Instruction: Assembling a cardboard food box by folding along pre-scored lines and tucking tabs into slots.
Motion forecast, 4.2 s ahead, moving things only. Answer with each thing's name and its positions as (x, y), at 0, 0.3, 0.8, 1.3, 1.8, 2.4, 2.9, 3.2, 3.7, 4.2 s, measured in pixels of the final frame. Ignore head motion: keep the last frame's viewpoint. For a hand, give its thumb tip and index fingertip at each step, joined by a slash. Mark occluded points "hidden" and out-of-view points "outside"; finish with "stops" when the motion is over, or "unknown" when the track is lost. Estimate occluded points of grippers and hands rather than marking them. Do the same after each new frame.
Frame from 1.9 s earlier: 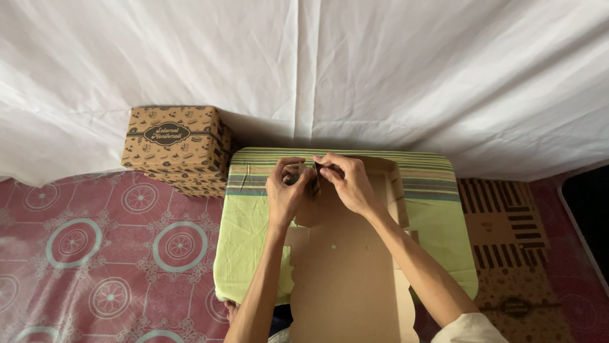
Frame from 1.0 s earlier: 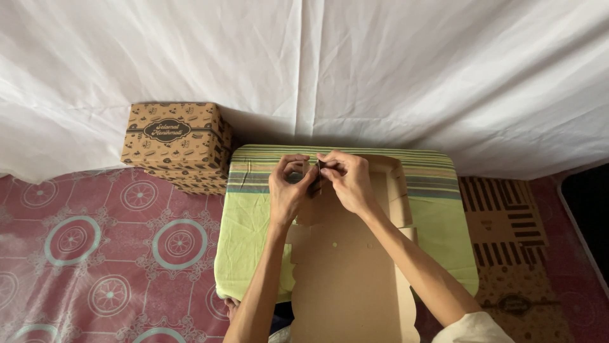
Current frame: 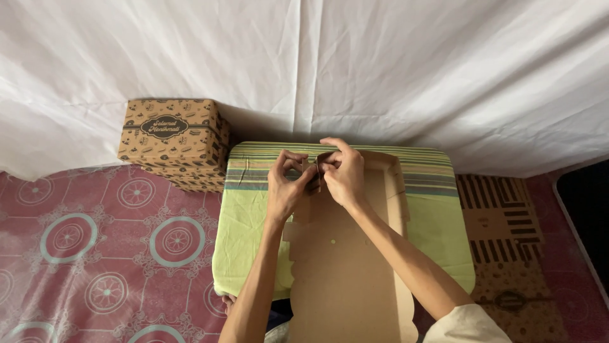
left hand: (316, 170)/(305, 161) (316, 168)/(306, 166) (316, 180)/(302, 182) (308, 176)/(297, 173) (306, 172)/(299, 166) (303, 173)/(303, 161) (304, 173)/(305, 154) (314, 159)/(297, 140) (310, 195)/(306, 170) (371, 213)/(407, 198)
right hand: (323, 168)/(318, 142) (325, 169)/(320, 142) (319, 166)/(326, 135) (318, 168)/(327, 135) (321, 172)/(334, 136) (317, 171)/(329, 137) (369, 163)/(377, 149) (389, 193)/(399, 197) (398, 211)/(404, 199) (391, 237)/(409, 208)

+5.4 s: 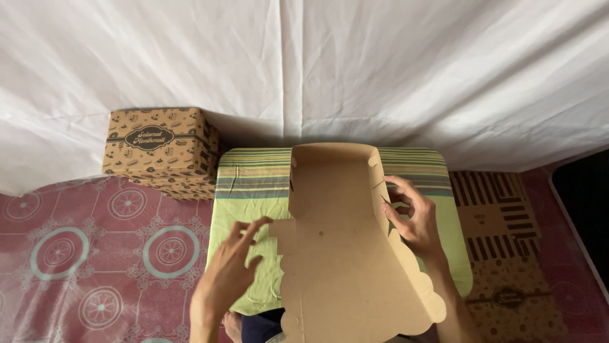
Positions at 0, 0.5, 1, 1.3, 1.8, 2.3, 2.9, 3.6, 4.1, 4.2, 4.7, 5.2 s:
brown cardboard food box with scalloped lid: (340, 234) (343, 234) (347, 236) (350, 235) (350, 232) (361, 210) (343, 180) (337, 175) (351, 193) (342, 188) (317, 170) (323, 167)
left hand: (258, 257)/(271, 216) (283, 277)/(303, 234) (302, 273)/(314, 246) (294, 266)/(312, 241) (294, 257)/(318, 229) (308, 246)/(320, 213) (316, 214)/(299, 193) (310, 199)/(280, 173) (346, 262)/(354, 242) (324, 243)/(351, 234) (343, 211)/(340, 210) (348, 200)/(350, 199)
right hand: (382, 209)/(383, 179) (379, 207)/(382, 178) (382, 209)/(383, 176) (382, 215)/(389, 179) (387, 208)/(392, 183) (397, 212)/(395, 182) (369, 192)/(379, 154) (359, 181)/(391, 139) (382, 184)/(381, 156) (380, 182)/(376, 157) (393, 201)/(360, 188) (347, 203)/(354, 186)

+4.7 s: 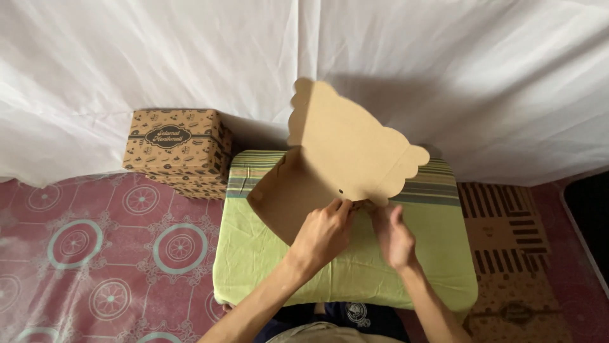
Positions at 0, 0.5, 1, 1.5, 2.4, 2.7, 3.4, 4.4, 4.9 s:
left hand: (350, 216)/(346, 215) (355, 206)/(357, 205) (358, 199)/(356, 199) (358, 207)/(361, 199) (359, 206)/(362, 201) (359, 209)/(363, 204) (359, 204)/(366, 202) (358, 204)/(364, 201) (355, 203)/(354, 202)
right hand: (400, 208)/(367, 195) (354, 209)/(362, 192) (361, 213)/(368, 195) (364, 206)/(383, 187) (361, 207)/(381, 188) (364, 204)/(385, 188) (368, 203)/(389, 190) (367, 203)/(392, 191) (362, 204)/(382, 183)

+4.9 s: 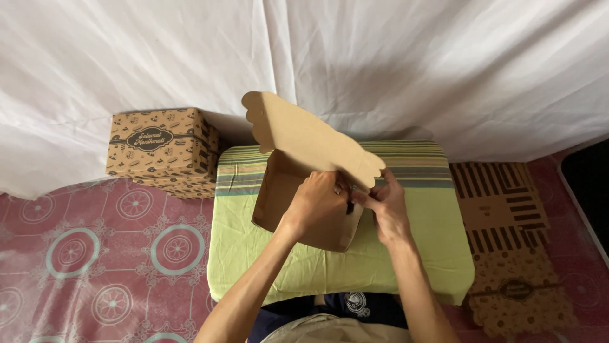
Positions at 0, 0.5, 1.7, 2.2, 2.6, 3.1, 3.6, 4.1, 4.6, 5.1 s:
brown cardboard food box with scalloped lid: (312, 171) (309, 176) (318, 173) (318, 172) (321, 170) (341, 167) (330, 159) stops
left hand: (342, 192)/(341, 192) (347, 187)/(347, 190) (348, 191)/(345, 193) (347, 187)/(341, 187) (343, 187)/(342, 188) (276, 189)/(263, 182) (278, 154)/(288, 148) (285, 154)/(286, 158) (283, 158)/(281, 171) (283, 157)/(282, 149)
right hand: (349, 193)/(369, 170) (351, 186)/(368, 164) (359, 187)/(374, 159) (359, 186)/(365, 171) (360, 185)/(363, 160) (374, 169)/(375, 147) (367, 168)/(372, 165) (368, 167)/(373, 170) (370, 162)/(375, 172) (369, 158)/(377, 170)

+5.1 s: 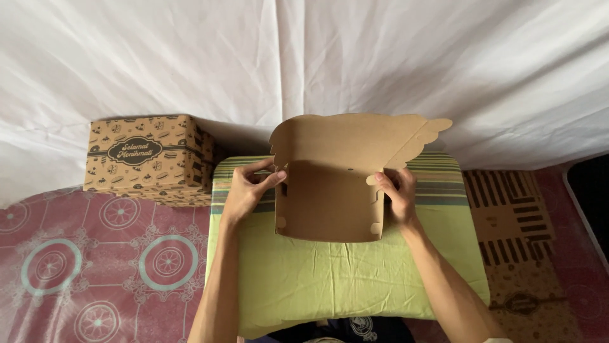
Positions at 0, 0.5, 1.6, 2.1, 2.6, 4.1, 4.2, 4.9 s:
brown cardboard food box with scalloped lid: (336, 173) (341, 176) (343, 184) (345, 186) (345, 188) (338, 188) (337, 188) (339, 194)
left hand: (284, 175)/(283, 165) (293, 173)/(288, 172) (298, 193)/(291, 191) (286, 191)/(287, 180) (292, 193)/(286, 182) (285, 201)/(283, 193) (284, 201)/(282, 192) (289, 203)/(284, 195)
right hand: (377, 176)/(385, 188) (384, 178)/(391, 188) (310, 198)/(291, 181) (307, 197)/(291, 187) (305, 198)/(294, 188) (296, 202)/(282, 193) (296, 202)/(281, 195) (296, 212)/(293, 207)

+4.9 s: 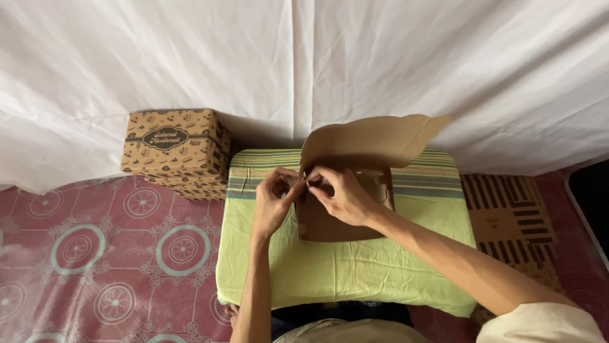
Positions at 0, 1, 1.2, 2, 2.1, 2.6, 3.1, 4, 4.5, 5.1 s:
left hand: (304, 184)/(300, 178) (306, 182)/(299, 177) (307, 184)/(300, 178) (304, 186)/(301, 179) (305, 185)/(301, 174) (308, 182)/(299, 171) (301, 183)/(293, 186) (306, 197)/(300, 178) (302, 190)/(298, 183) (298, 185)/(292, 183)
right hand: (311, 189)/(308, 185) (312, 187)/(309, 177) (310, 187)/(308, 178) (310, 181)/(306, 177) (309, 182)/(305, 177) (309, 184)/(302, 185) (309, 188)/(300, 185) (312, 185)/(298, 179) (311, 187)/(296, 182) (310, 187)/(301, 184)

